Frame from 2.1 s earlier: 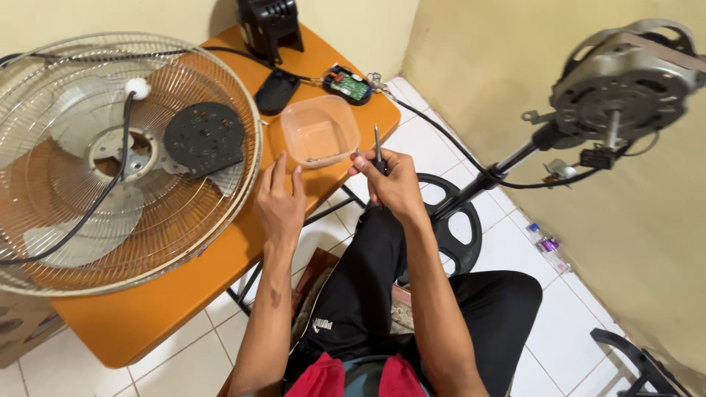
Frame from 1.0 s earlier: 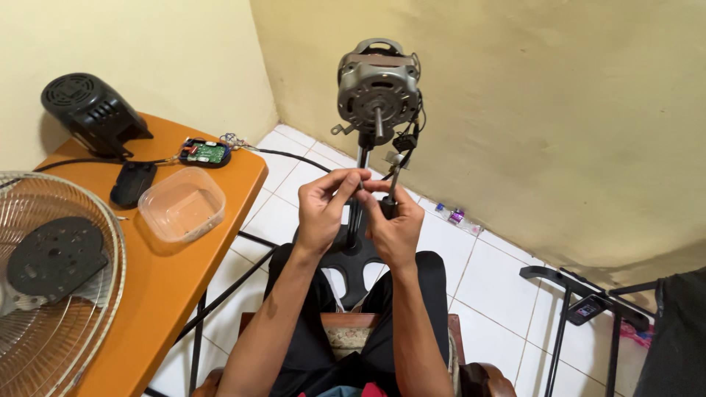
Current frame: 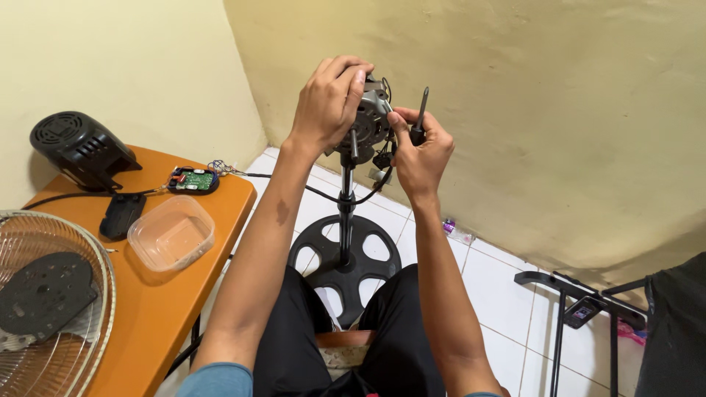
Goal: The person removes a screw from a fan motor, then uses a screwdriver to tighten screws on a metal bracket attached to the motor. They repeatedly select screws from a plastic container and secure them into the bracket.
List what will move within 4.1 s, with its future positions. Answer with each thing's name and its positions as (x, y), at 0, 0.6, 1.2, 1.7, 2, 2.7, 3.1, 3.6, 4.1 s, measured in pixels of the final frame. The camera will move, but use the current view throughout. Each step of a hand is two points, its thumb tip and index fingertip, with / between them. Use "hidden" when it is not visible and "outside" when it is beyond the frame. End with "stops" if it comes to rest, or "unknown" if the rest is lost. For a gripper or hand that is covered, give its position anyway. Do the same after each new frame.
black-handled screwdriver: (418, 129) (418, 107) (416, 110) (417, 111) (418, 128) (408, 103) (406, 110) (385, 136) (382, 147)
metal fan motor: (362, 110) (363, 112) (364, 112) (362, 112) (361, 113) (358, 111) (351, 112) (352, 103) (348, 104)
left hand: (363, 74)/(368, 68) (361, 74)/(372, 78) (370, 80)/(374, 82) (368, 79)/(373, 81) (367, 80)/(374, 81) (364, 99)/(355, 63) (347, 122)/(342, 82) (347, 131)/(342, 113) (340, 128)/(332, 111)
right hand: (392, 113)/(396, 111) (383, 99)/(388, 101) (386, 99)/(390, 101) (396, 98)/(395, 108) (407, 126)/(413, 124) (389, 95)/(393, 75) (382, 101)/(387, 92) (361, 126)/(369, 115) (364, 136)/(368, 125)

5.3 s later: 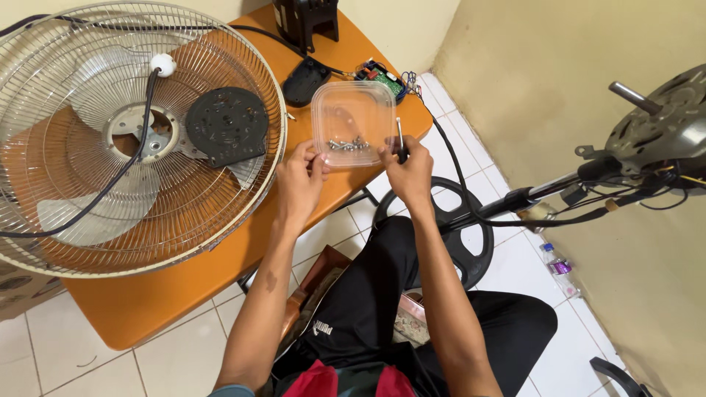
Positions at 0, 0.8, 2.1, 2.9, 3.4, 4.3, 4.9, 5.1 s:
clear plastic container: (353, 124) (351, 132) (347, 146) (347, 154) (348, 151) stops
black-handled screwdriver: (402, 149) (412, 158) (406, 164) (409, 165) (409, 166) (413, 167) (528, 223) (588, 242)
small metal nut: hidden hidden hidden hidden hidden hidden (492, 196) (555, 214)
left hand: (323, 155)/(318, 142) (319, 155)/(303, 129) (329, 152)/(335, 147) (337, 164)/(335, 163) (344, 169)/(344, 165) (363, 152)/(370, 146) (479, 191)/(483, 193) (554, 214)/(553, 215)
right hand: (383, 148)/(391, 145) (390, 146)/(399, 154) (387, 157)/(394, 163) (389, 158)/(396, 166) (390, 159)/(398, 167) (394, 158)/(403, 155) (499, 205)/(512, 191) (557, 221)/(570, 212)

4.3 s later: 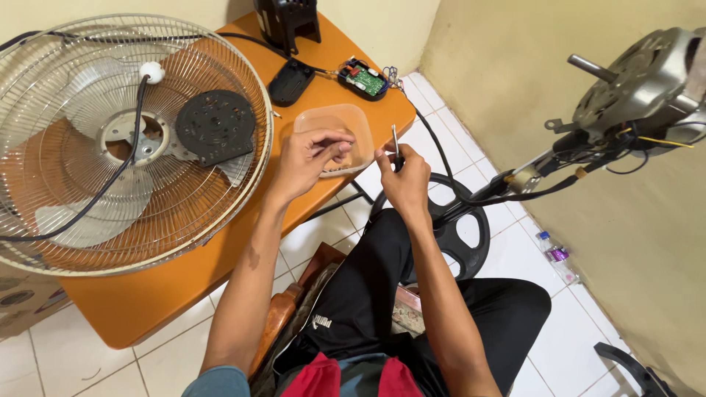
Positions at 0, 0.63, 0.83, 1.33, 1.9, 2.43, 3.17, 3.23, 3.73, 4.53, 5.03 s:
black-handled screwdriver: (397, 158) (502, 197) (559, 212) outside outside outside outside outside outside outside outside
metal fan motor: (642, 94) (642, 94) (642, 94) (642, 94) (641, 90) (644, 92) (650, 91) (651, 91) (656, 93) (664, 95) (671, 95)
small metal nut: hidden (467, 175) (526, 187) outside outside (705, 117) (699, 117) (701, 118) (702, 117) hidden hidden
left hand: (346, 146)/(352, 139) (455, 171)/(460, 174) (525, 187)/(526, 189) (668, 156)/(692, 93) (682, 123)/(674, 102) (697, 128)/(676, 102) (678, 136)/(675, 107) (678, 136)/(676, 107) (682, 139)/(680, 108) stops
right hand: (378, 150)/(387, 147) (472, 182)/(483, 167) (529, 194)/(540, 183) outside outside outside outside outside outside outside (703, 135)/outside

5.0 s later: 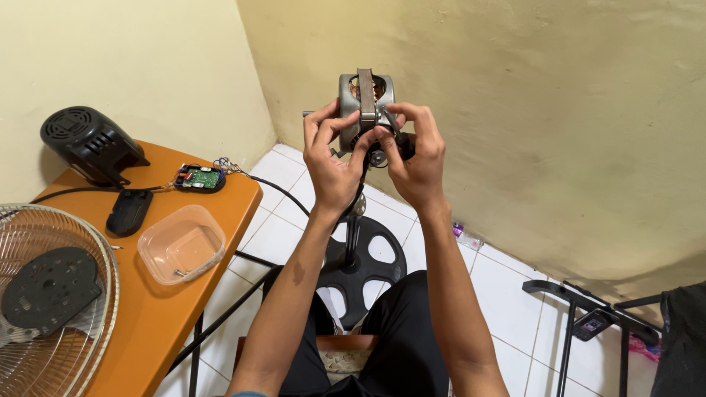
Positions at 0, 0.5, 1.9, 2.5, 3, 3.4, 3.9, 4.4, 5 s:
black-handled screwdriver: (402, 139) (402, 140) (402, 140) (406, 141) (409, 141) (413, 135) (342, 141) (321, 130) (318, 128)
left hand: (371, 133)/(357, 115) (373, 132)/(358, 114) (375, 131)/(358, 114) (345, 121)/(351, 110) (363, 110)/(376, 98) (387, 155)/(384, 124) (336, 154)/(340, 131) (314, 141)/(317, 124) (312, 138)/(316, 119)
right hand: (380, 126)/(390, 109) (378, 129)/(388, 107) (378, 129)/(385, 106) (382, 130)/(389, 110) (384, 132)/(392, 113) (402, 138)/(405, 114) (402, 110)/(409, 80) (387, 119)/(379, 89) (388, 123)/(386, 116)

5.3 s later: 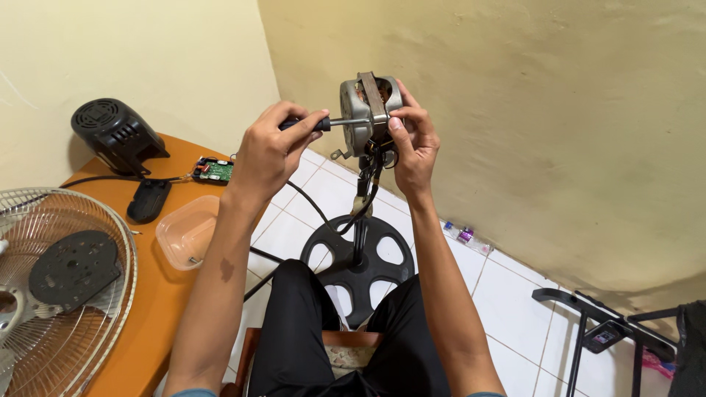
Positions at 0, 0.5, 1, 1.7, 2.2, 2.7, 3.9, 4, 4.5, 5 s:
left hand: (321, 136)/(329, 110) (316, 130)/(319, 112) (318, 129)/(318, 113) (319, 132)/(314, 121) (318, 128)/(319, 112) (320, 132)/(321, 116) (322, 131)/(323, 114) (321, 132)/(324, 113) (319, 129)/(318, 119) (322, 133)/(320, 120)

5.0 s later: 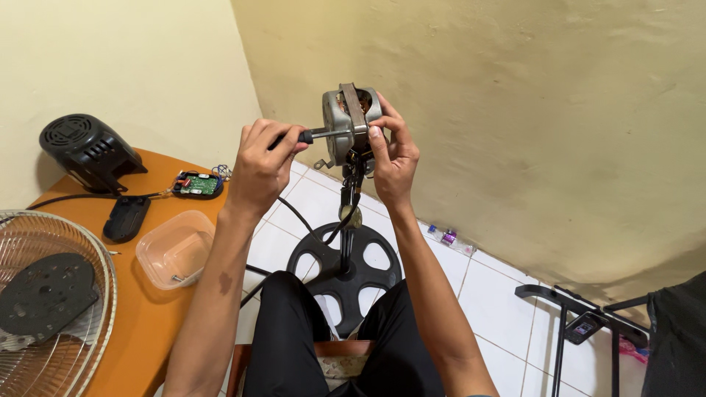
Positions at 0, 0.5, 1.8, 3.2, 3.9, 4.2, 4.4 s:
clear plastic container: (175, 249) (175, 249) (175, 249) (156, 254) (142, 245) (147, 242) (150, 240)
black-handled screwdriver: (308, 136) (307, 134) (288, 146) (216, 232) stops
metal fan motor: (353, 122) (353, 122) (356, 116) (344, 144) stops
left hand: (306, 145)/(303, 132) (304, 142)/(302, 129) (285, 154)/(284, 142) (161, 277)/(147, 262) (168, 269)/(167, 265) (177, 263)/(177, 260) (178, 261)/(178, 258)
right hand: (373, 130)/(370, 126) (372, 130)/(369, 123) (377, 129)/(382, 117) (207, 244)/(219, 236) (195, 233)/(207, 233) (199, 236)/(211, 234) (200, 235)/(214, 234)

